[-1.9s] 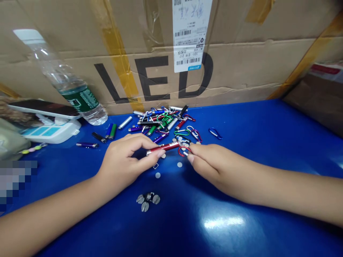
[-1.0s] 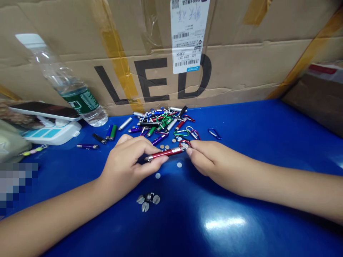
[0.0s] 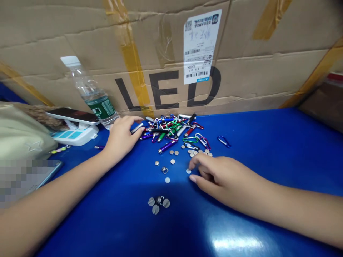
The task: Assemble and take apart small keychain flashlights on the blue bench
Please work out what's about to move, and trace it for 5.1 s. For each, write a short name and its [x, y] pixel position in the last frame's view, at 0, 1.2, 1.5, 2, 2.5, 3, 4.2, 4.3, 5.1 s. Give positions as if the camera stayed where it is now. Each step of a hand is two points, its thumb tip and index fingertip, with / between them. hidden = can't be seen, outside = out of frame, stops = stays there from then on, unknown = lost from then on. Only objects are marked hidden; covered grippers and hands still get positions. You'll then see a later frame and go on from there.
green flashlight: hidden [125, 138] [141, 150] [169, 160] [174, 152] [161, 160] [178, 167] [179, 168] [176, 164]
black flashlight: hidden [119, 142] [124, 148] [133, 161] [146, 179] [146, 179] hidden hidden hidden
purple flashlight: [101, 148] [123, 158] [129, 161] [168, 169] [174, 176] stops
silver button battery: [189, 171] [189, 171] [189, 171] [189, 171] [189, 171] [189, 171] [185, 166] [185, 166] [181, 164]
left hand: [144, 127]/[144, 122] [123, 148]/[128, 135] [137, 160]/[140, 149] [171, 172]/[161, 165] [170, 151]/[169, 149] [162, 166]/[167, 156] [178, 170]/[181, 164] [179, 171]/[181, 165] [175, 167]/[179, 162]
right hand: [195, 176]/[192, 171] [195, 178]/[192, 176] [196, 178]/[194, 179] [196, 179]/[196, 180] [196, 178]/[194, 177] [196, 175]/[195, 174] [191, 169]/[188, 165] [191, 169]/[187, 165] [197, 170]/[187, 164]

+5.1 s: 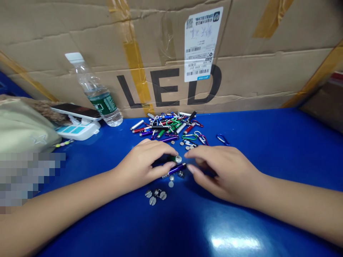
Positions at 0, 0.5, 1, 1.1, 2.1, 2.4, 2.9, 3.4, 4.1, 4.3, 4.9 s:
green flashlight: [173, 158] [169, 151] [170, 152] [170, 153] [170, 156] [171, 158] [176, 163] [177, 164] [170, 156] [171, 157] [173, 158]
silver button battery: [171, 178] [171, 178] [179, 180] [180, 180] [182, 181] [183, 170] [181, 165] [182, 166] hidden hidden hidden
left hand: [173, 161]/[177, 157] [170, 156]/[172, 150] [171, 157]/[173, 151] [171, 157]/[173, 152] [170, 160]/[174, 154] [172, 162]/[176, 157] [174, 165]/[178, 162] [175, 166]/[179, 163] [171, 159]/[175, 154] [172, 159]/[176, 155] [174, 160]/[178, 156]
right hand: [193, 165]/[185, 159] [183, 179]/[180, 180] [181, 181]/[182, 181] [182, 181]/[182, 180] [184, 184]/[181, 182] [185, 173]/[184, 172] [182, 168]/[186, 169] [186, 168]/[188, 169] [195, 155]/[190, 152] [193, 165]/[189, 161] [193, 164]/[190, 166]

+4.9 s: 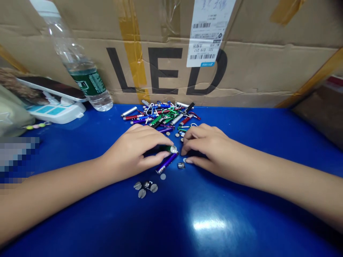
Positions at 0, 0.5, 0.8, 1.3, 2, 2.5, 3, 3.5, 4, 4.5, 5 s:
green flashlight: [168, 148] [169, 150] [169, 151] [170, 153] [167, 149] [168, 149] [168, 148] [167, 152] [168, 154] [170, 155] [176, 160]
silver flashlight end cap: [181, 166] [181, 166] [181, 166] [181, 166] [181, 166] [181, 166] [181, 166] [182, 154] [182, 153] [184, 155] hidden
silver button battery: [185, 160] [188, 161] [185, 159] [177, 154] [174, 148] hidden hidden hidden hidden hidden hidden
silver button battery: hidden hidden hidden hidden [186, 145] [181, 147] [175, 148] hidden hidden hidden hidden
left hand: [168, 151]/[173, 147] [169, 153]/[173, 149] [169, 154]/[173, 150] [171, 156]/[175, 152] [167, 151]/[173, 147] [169, 153]/[173, 149] [167, 152]/[173, 147] [166, 156]/[175, 151] [169, 159]/[179, 154] [170, 158]/[180, 154] [171, 162]/[183, 159]
right hand: [187, 157]/[184, 158] [189, 156]/[188, 160] [192, 159]/[192, 163] [186, 151]/[182, 154] [191, 145]/[188, 145] [187, 149]/[182, 149] [186, 157]/[180, 156] [186, 160]/[183, 157] [184, 154]/[184, 156] [186, 155]/[191, 159] [187, 158]/[194, 168]

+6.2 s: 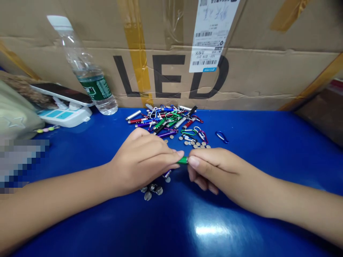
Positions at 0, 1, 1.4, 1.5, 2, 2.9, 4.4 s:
green flashlight: [182, 161] [168, 143] [165, 138] [166, 138] [167, 141] [165, 144] [165, 149]
silver flashlight end cap: hidden [180, 142] [178, 136] [178, 137] [181, 140] [171, 141] [174, 147]
green carabiner: [189, 133] [189, 133] [189, 133] [189, 133] [196, 136] [183, 152] [184, 146]
blue carabiner: [221, 137] [221, 129] [216, 134] [215, 134] hidden hidden [215, 135]
left hand: [176, 162]/[183, 159] [170, 147]/[175, 141] [168, 142]/[172, 136] [169, 142]/[173, 137] [171, 145]/[176, 140] [176, 150]/[180, 147] [177, 149]/[177, 152]
right hand: [189, 157]/[194, 182] [225, 132]/[228, 136] [218, 134]/[219, 137] [211, 132]/[211, 134] [201, 142]/[204, 144] [195, 158]/[199, 161] [189, 153]/[193, 151]

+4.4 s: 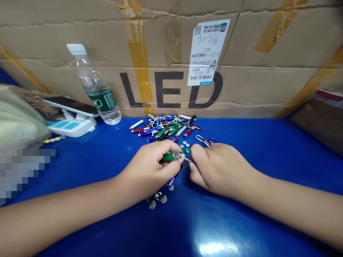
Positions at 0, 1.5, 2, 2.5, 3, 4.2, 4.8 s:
green flashlight: [168, 157] [175, 157] [178, 162] [178, 161] [166, 119] [164, 124] [164, 124]
black flashlight: [160, 169] [160, 169] [160, 169] [160, 169] [160, 169] [169, 155] [169, 163]
silver flashlight end cap: [177, 156] [185, 153] [187, 158] [183, 157] hidden hidden hidden
green carabiner: [186, 154] [193, 151] [195, 154] [191, 156] [179, 123] hidden hidden
left hand: [180, 157]/[180, 160] [181, 158]/[189, 134] [185, 164]/[193, 148] [184, 161]/[194, 148] [173, 121]/[174, 119] [178, 160]/[178, 156] [178, 166]/[182, 160]
right hand: [191, 161]/[195, 159] [193, 159]/[198, 170] [192, 160]/[202, 172] [190, 161]/[203, 174] [189, 172]/[201, 176] [202, 158]/[198, 157] [201, 157]/[201, 159]

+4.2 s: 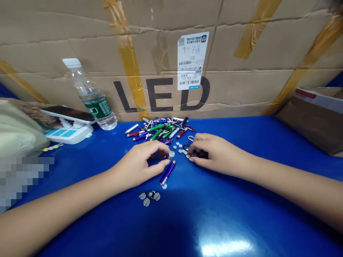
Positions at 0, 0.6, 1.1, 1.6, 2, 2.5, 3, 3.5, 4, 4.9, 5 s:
black flashlight: [161, 156] [161, 163] [166, 165] [165, 164] [164, 162] [164, 160] [164, 161] [165, 162] [165, 162] [167, 159] [167, 159]
silver button battery: [188, 156] [188, 156] [178, 166] hidden hidden hidden hidden hidden hidden hidden hidden
silver button battery: hidden hidden hidden hidden hidden [185, 152] [186, 155] [177, 165] [174, 163] [175, 160] [176, 160]
left hand: [169, 160]/[169, 156] [170, 166]/[174, 160] [171, 168]/[175, 164] [170, 167]/[175, 163] [169, 165]/[173, 161] [167, 162]/[172, 158] [168, 164]/[172, 159] [170, 164]/[175, 161] [169, 164]/[174, 159] stops
right hand: [192, 157]/[190, 156] [191, 156]/[191, 158] [177, 166]/[181, 162] [189, 151]/[186, 153] [184, 169]/[177, 167] [189, 156]/[185, 153] [188, 156]/[188, 156] [179, 169]/[175, 165] [183, 170]/[177, 167] [186, 153]/[185, 153] [185, 155]/[183, 154]

